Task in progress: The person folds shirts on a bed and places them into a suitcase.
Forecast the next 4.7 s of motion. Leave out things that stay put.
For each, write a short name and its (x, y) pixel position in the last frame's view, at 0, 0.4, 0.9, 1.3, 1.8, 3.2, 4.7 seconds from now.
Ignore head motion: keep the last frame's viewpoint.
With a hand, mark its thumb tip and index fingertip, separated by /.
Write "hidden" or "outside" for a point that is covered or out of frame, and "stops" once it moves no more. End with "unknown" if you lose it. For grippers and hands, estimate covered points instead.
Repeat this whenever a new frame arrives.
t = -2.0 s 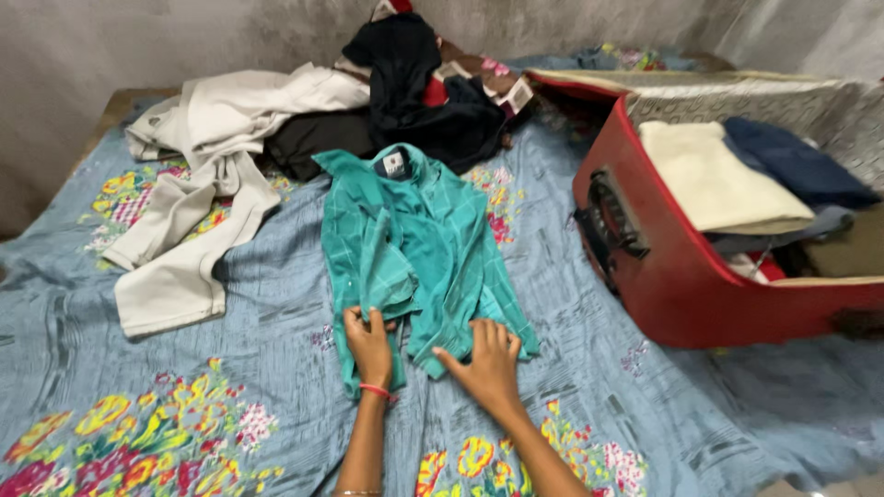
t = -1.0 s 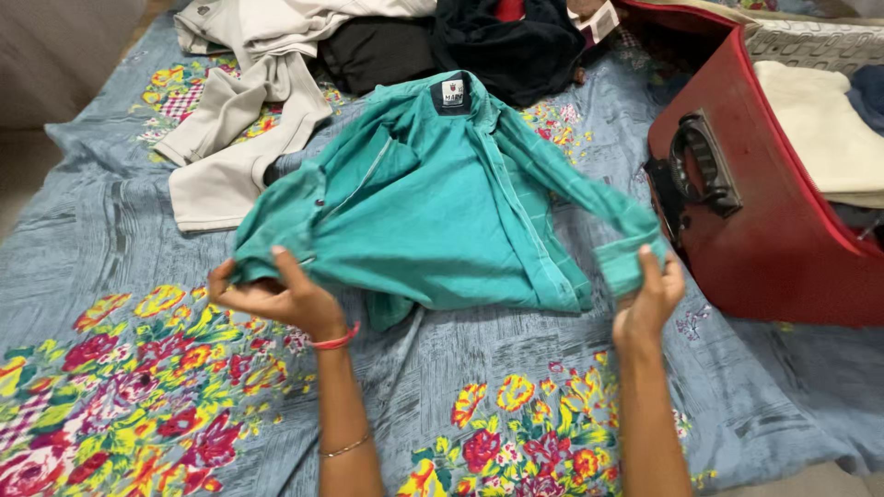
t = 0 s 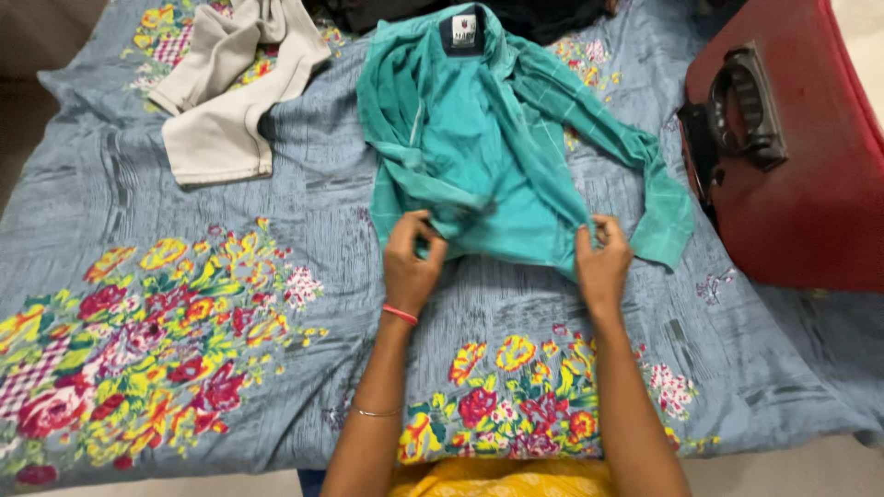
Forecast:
teal checked shirt: (477, 145) (479, 169) (465, 180) (468, 183) (501, 173) (469, 210) (468, 239)
left hand: (438, 234)/(428, 233) (332, 276)/(312, 264) (460, 309)/(454, 298) (388, 243)/(375, 261) (532, 265)/(531, 247) (447, 345)/(422, 299) (423, 149)/(438, 138)
right hand: (583, 227)/(588, 221) (630, 230)/(637, 220) (533, 260)/(520, 265) (528, 243)/(557, 225) (565, 244)/(558, 236) (522, 266)/(540, 246) (523, 176)/(504, 156)

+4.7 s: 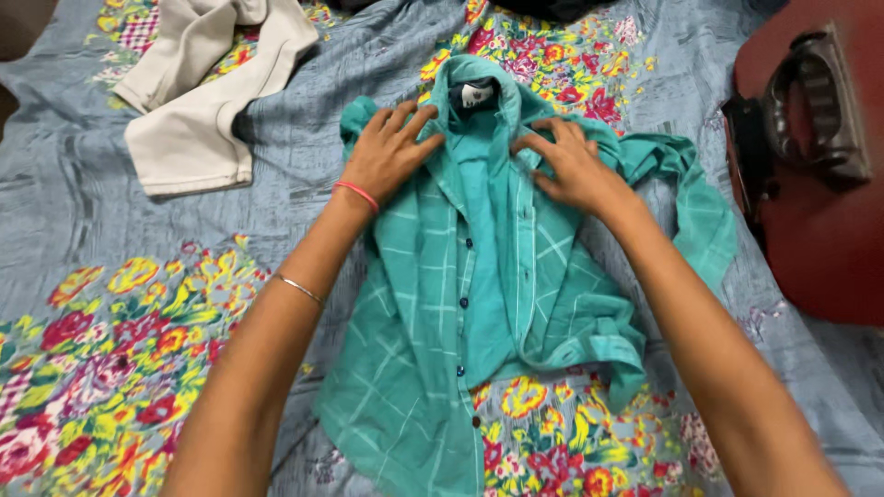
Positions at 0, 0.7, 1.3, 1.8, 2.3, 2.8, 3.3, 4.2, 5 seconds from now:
teal checked shirt: (477, 255) (475, 303) (471, 289) (463, 274) (459, 279) (454, 273) stops
left hand: (420, 150)/(438, 136) (449, 125)/(431, 141) (426, 187)/(430, 195) (450, 205)/(447, 210) (446, 211)/(443, 218) (433, 196)/(431, 205) (447, 205)/(434, 195) (442, 210)/(439, 205) (412, 179)/(395, 187)
right hand: (542, 177)/(519, 154) (528, 174)/(524, 145) (483, 215)/(467, 191) (476, 229)/(467, 213) (469, 233)/(467, 221) (454, 214)/(448, 197) (462, 211)/(457, 201) (454, 214)/(457, 210) (433, 225)/(440, 212)

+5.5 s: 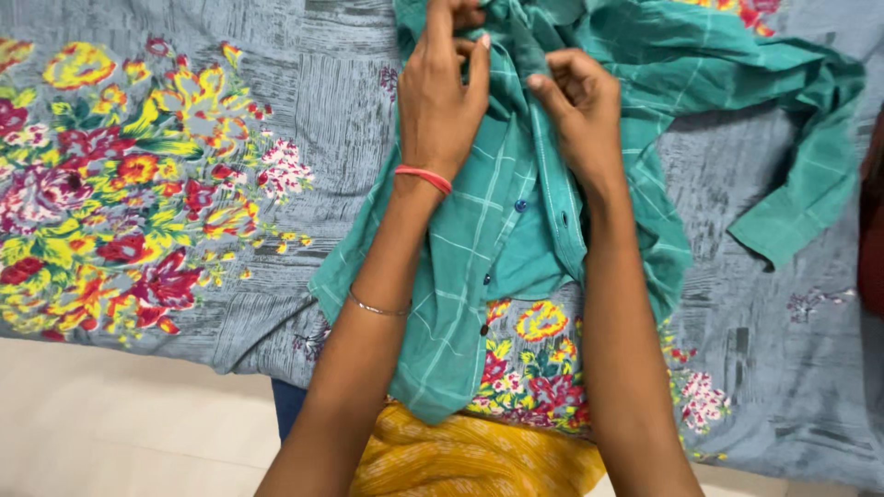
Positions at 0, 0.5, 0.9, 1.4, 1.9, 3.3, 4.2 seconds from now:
teal checked shirt: (518, 159) (521, 151) (524, 155) (524, 146) (526, 148) (515, 142) (511, 133)
left hand: (486, 36)/outside (491, 87)/(508, 50) (505, 77)/(504, 53) (523, 62)/(527, 43) (523, 72)/(530, 51) (509, 69)/(516, 56) (505, 40)/(514, 20)
right hand: (530, 79)/(535, 74) (560, 70)/(557, 72) (559, 72)/(559, 76) (544, 77)/(548, 69) (561, 88)/(545, 88) (531, 86)/(534, 77) (557, 54)/(547, 55)

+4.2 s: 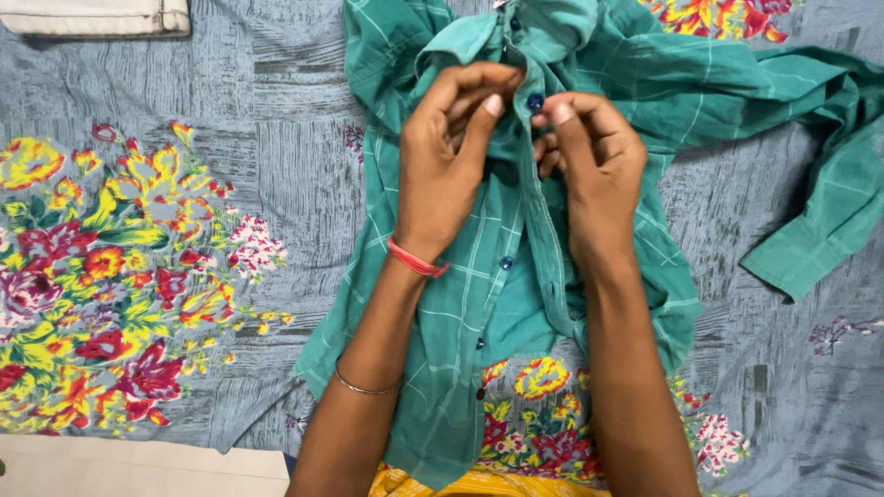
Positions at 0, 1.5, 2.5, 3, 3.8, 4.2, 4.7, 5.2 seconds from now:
teal checked shirt: (511, 200) (541, 212) (537, 205) (529, 205) (545, 220) (537, 204) (541, 207) (545, 208)
left hand: (497, 102)/(506, 78) (553, 223)/(544, 204) (518, 206)/(536, 189) (516, 180)/(507, 152) (516, 208)/(519, 184) (520, 274)/(515, 255) (550, 294)/(543, 275) (548, 291)/(542, 273)
right hand: (558, 111)/(547, 108) (573, 165)/(583, 163) (543, 193)/(541, 185) (527, 208)/(543, 208) (568, 229)/(586, 224) (565, 250)/(573, 237) (572, 247)/(574, 232) (575, 241)/(596, 249)

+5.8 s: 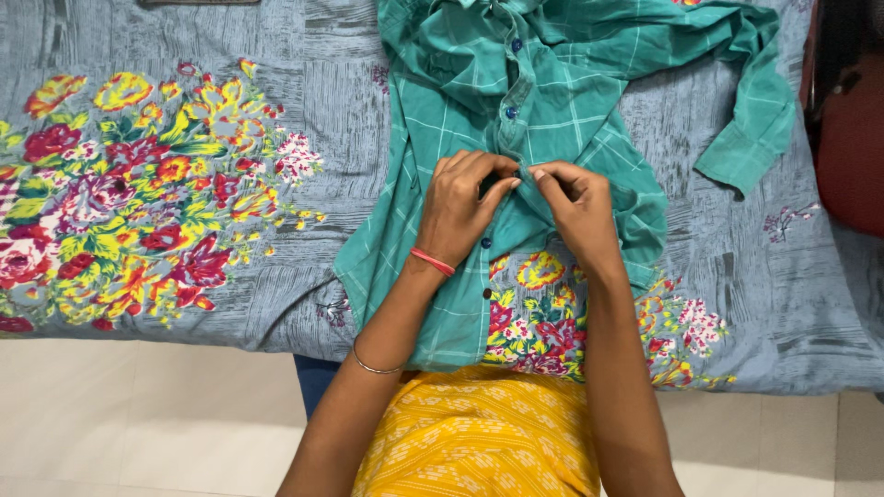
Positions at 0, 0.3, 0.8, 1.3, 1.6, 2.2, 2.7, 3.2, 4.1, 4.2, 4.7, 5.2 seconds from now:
left hand: (517, 185)/(512, 170) (513, 176)/(504, 169) (510, 177)/(502, 167) (508, 184)/(503, 174) (507, 183)/(504, 176) (504, 172)/(497, 172) (500, 169)/(472, 161) (499, 171)/(475, 164) (505, 171)/(482, 166) (504, 174)/(482, 169) (506, 175)/(488, 166) (504, 177)/(489, 164)
right hand: (537, 174)/(526, 172) (533, 176)/(525, 167) (531, 177)/(525, 170) (533, 180)/(524, 173) (523, 184)/(522, 175) (511, 184)/(520, 173) (508, 185)/(519, 171) (506, 183)/(516, 176) (516, 179)/(523, 173) (514, 179)/(523, 170) (517, 177)/(526, 171) (523, 173)/(525, 169)

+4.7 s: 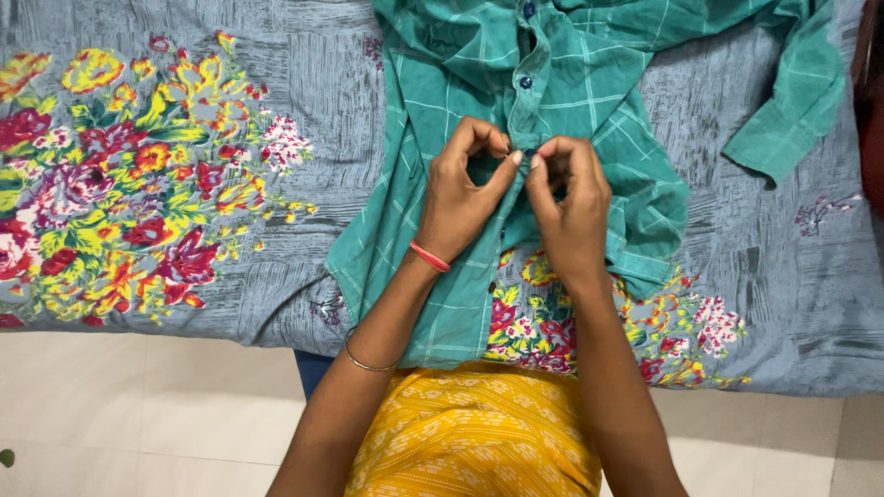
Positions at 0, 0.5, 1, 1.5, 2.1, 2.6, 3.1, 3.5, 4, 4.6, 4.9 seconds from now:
teal checked shirt: (522, 115) (522, 114) (510, 102) (512, 107) (523, 112) (524, 112) (518, 112) stops
left hand: (519, 157)/(499, 147) (517, 159)/(501, 145) (487, 113)/(471, 109) (482, 219)/(482, 187) (473, 200)/(474, 191) (467, 207)/(464, 187) (472, 200)/(466, 192) (467, 200)/(464, 184) (524, 215)/(514, 203) (511, 207)/(516, 197) (523, 197)/(522, 190)
right hand: (531, 160)/(542, 153) (539, 155)/(541, 150) (570, 152)/(572, 148) (532, 191)/(548, 179) (552, 201)/(552, 201) (545, 200)/(549, 197) (530, 203)/(536, 200) (526, 203)/(533, 200) (533, 207)/(531, 201) (536, 204)/(532, 197) (536, 197)/(537, 191)

